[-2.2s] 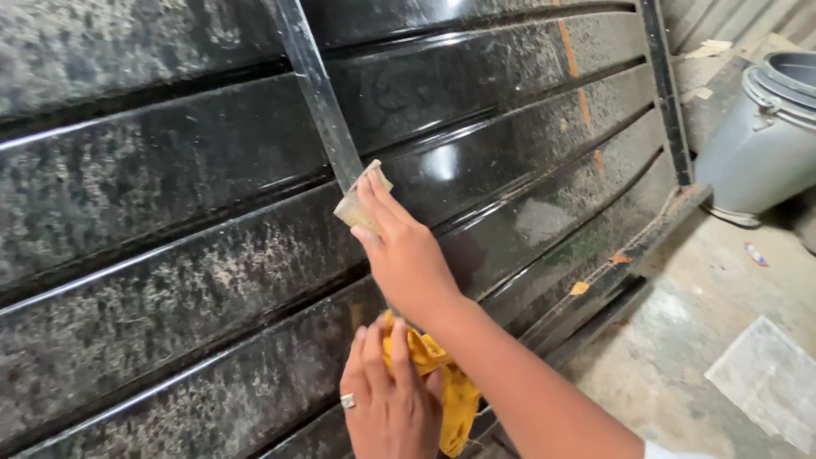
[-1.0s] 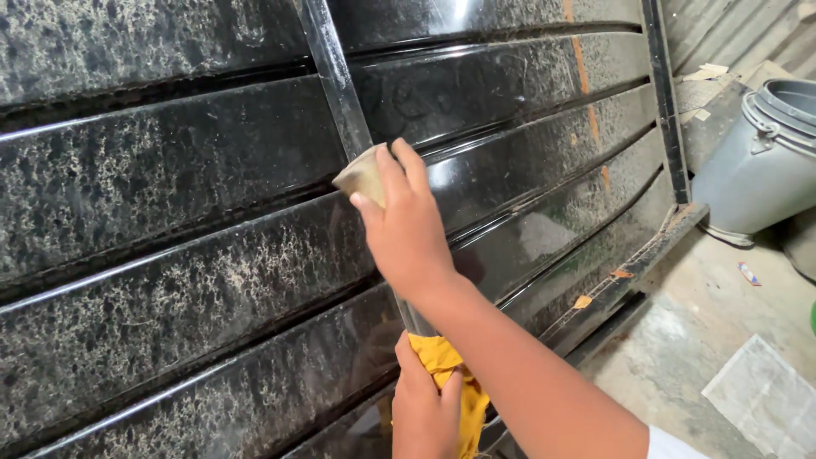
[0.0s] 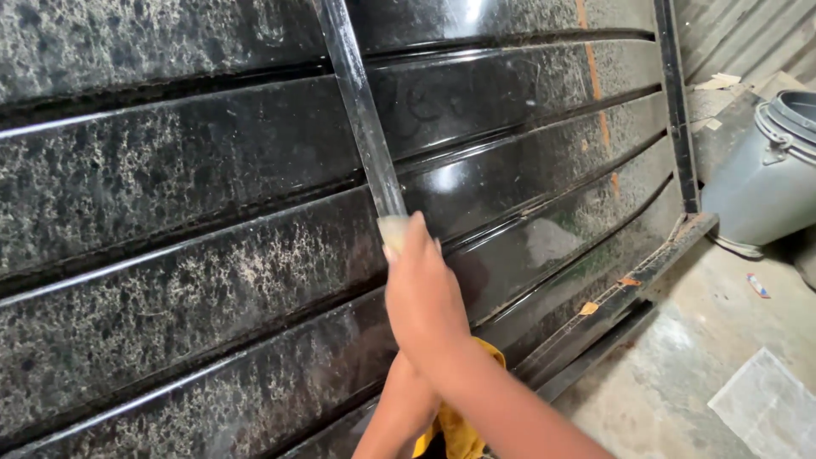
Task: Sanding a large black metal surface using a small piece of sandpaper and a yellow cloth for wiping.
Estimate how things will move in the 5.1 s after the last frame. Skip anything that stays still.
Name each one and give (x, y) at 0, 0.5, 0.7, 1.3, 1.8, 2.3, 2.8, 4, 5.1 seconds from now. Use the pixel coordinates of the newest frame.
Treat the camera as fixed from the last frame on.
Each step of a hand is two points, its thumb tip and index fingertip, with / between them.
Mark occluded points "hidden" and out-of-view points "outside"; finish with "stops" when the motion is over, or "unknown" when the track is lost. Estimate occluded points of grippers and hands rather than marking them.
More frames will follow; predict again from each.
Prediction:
small folded sandpaper: (396, 235) (381, 222) (375, 225) (400, 300) (386, 281) (397, 277) (385, 271) (407, 304) (413, 316)
yellow cloth: (456, 421) (454, 426) (455, 420) (490, 378) (440, 420) (450, 416) (450, 417) (454, 428) (506, 383)
left hand: (460, 348)/(453, 320) (449, 356)/(447, 323) (452, 366)/(445, 320) (449, 361)/(440, 318) (447, 362)/(434, 313) (457, 370)/(440, 316) (455, 367)/(443, 322) (468, 361)/(461, 318) (459, 360)/(446, 318)
right hand: (391, 249)/(420, 212) (382, 247)/(405, 188) (384, 257)/(406, 195) (400, 323)/(423, 258) (394, 320)/(406, 253) (406, 312)/(421, 243) (397, 305)/(411, 237) (389, 334)/(430, 262) (425, 325)/(434, 278)

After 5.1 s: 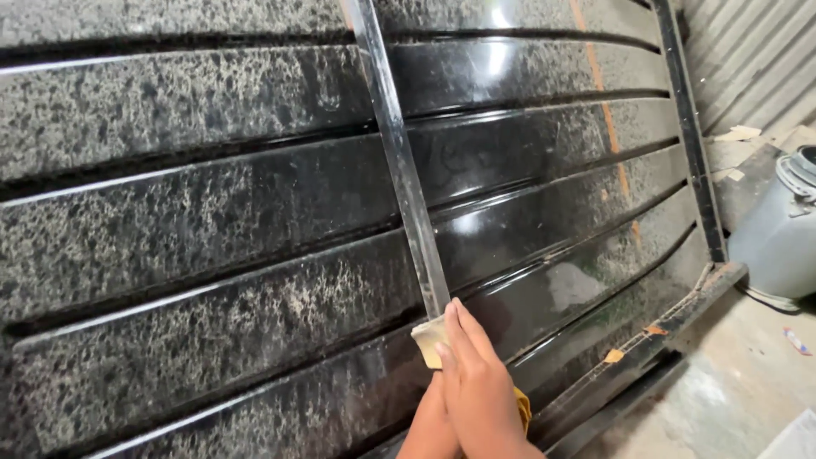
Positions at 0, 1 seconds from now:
small folded sandpaper: (432, 340) (434, 321)
yellow cloth: (522, 411) (497, 436)
left hand: (475, 386)/(463, 346) (484, 416)/(439, 358)
right hand: (443, 349)/(452, 305) (435, 329)/(445, 278)

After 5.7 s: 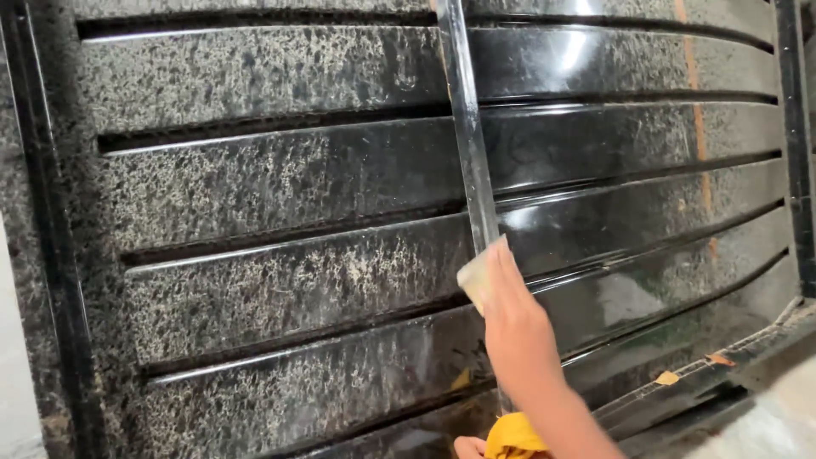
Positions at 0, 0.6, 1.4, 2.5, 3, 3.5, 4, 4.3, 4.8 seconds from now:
small folded sandpaper: (478, 280) (486, 323) (462, 222) (462, 231) (459, 230) (456, 236) (459, 230) (471, 292) (460, 263)
yellow cloth: hidden (494, 446) (534, 434) (521, 443) (510, 441) (506, 440) (506, 432) (492, 451) (498, 450)
right hand: (490, 300)/(490, 252) (492, 350)/(492, 303) (466, 241)/(474, 195) (465, 258)/(470, 211) (465, 261)/(469, 216) (462, 268)/(466, 219) (464, 258)/(469, 211) (476, 329)/(471, 283) (463, 296)/(462, 255)

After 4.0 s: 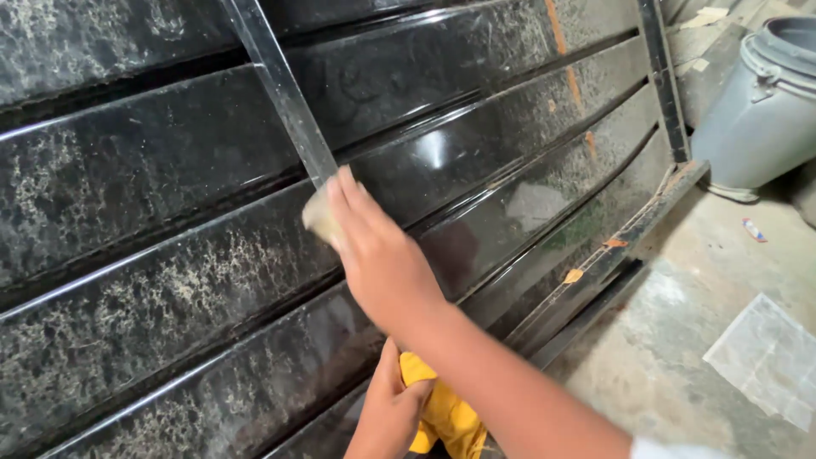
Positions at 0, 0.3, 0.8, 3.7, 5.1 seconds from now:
small folded sandpaper: (324, 214) (357, 283) (335, 253) (370, 281) (350, 299)
yellow cloth: (442, 409) (432, 433) (436, 432) hidden (488, 391)
right hand: (340, 246)/(329, 189) (373, 323)/(352, 273) (350, 290)/(334, 243) (351, 331)/(375, 264) (367, 311)/(351, 260)

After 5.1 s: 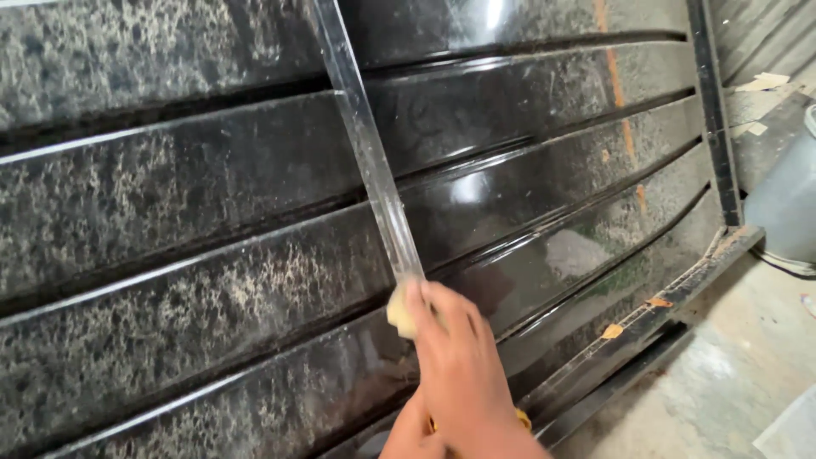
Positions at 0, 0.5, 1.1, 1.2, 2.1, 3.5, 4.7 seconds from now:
small folded sandpaper: (404, 310) (417, 313) (396, 266) (391, 231) (406, 309) (419, 325) (411, 310)
yellow cloth: (520, 419) (460, 456) (460, 445) (470, 432) (517, 421) (444, 446) outside
left hand: (459, 426)/(458, 366) (465, 416)/(459, 360) (461, 414)/(459, 360) (460, 419)/(461, 367) (457, 399)/(424, 333) (456, 412)/(415, 331) (456, 410)/(419, 333)
right hand: (418, 323)/(411, 272) (424, 336)/(423, 283) (410, 305)/(406, 251) (403, 279)/(401, 224) (418, 341)/(418, 289) (436, 353)/(425, 296) (427, 340)/(421, 289)

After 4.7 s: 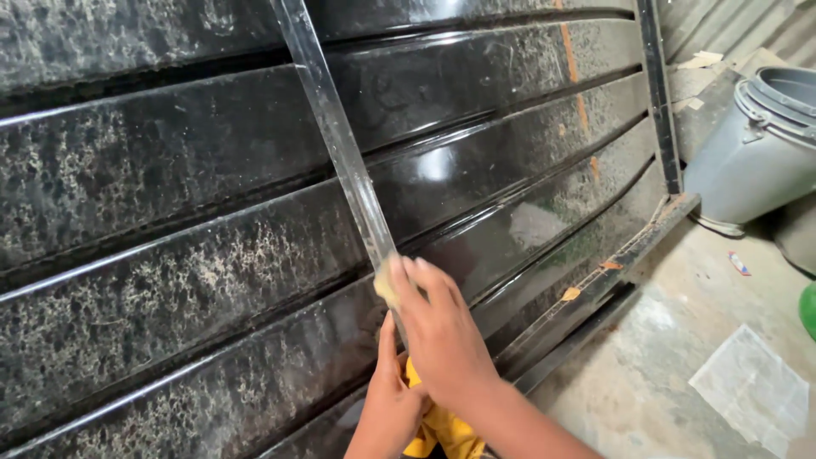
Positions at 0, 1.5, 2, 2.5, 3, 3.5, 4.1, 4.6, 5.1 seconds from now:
small folded sandpaper: (388, 282) (416, 333) (401, 286) (383, 240) (377, 204) (407, 297) (433, 332) (417, 270) (407, 295)
yellow cloth: (440, 427) (430, 411) (453, 409) (455, 402) (464, 404) (461, 406) (462, 398) (463, 389) (435, 396)
left hand: (436, 379)/(399, 308) (433, 388)/(397, 308) (438, 388)/(403, 307) (443, 392)/(406, 308) (445, 387)/(408, 305) (448, 389)/(409, 316) (449, 390)/(411, 309) (449, 384)/(408, 306) (443, 387)/(409, 306)
right hand: (404, 310)/(396, 261) (437, 353)/(420, 305) (426, 313)/(407, 266) (410, 276)/(389, 228) (401, 239)/(376, 194) (442, 313)/(400, 307) (463, 348)/(423, 333) (442, 299)/(396, 272) (430, 333)/(421, 287)

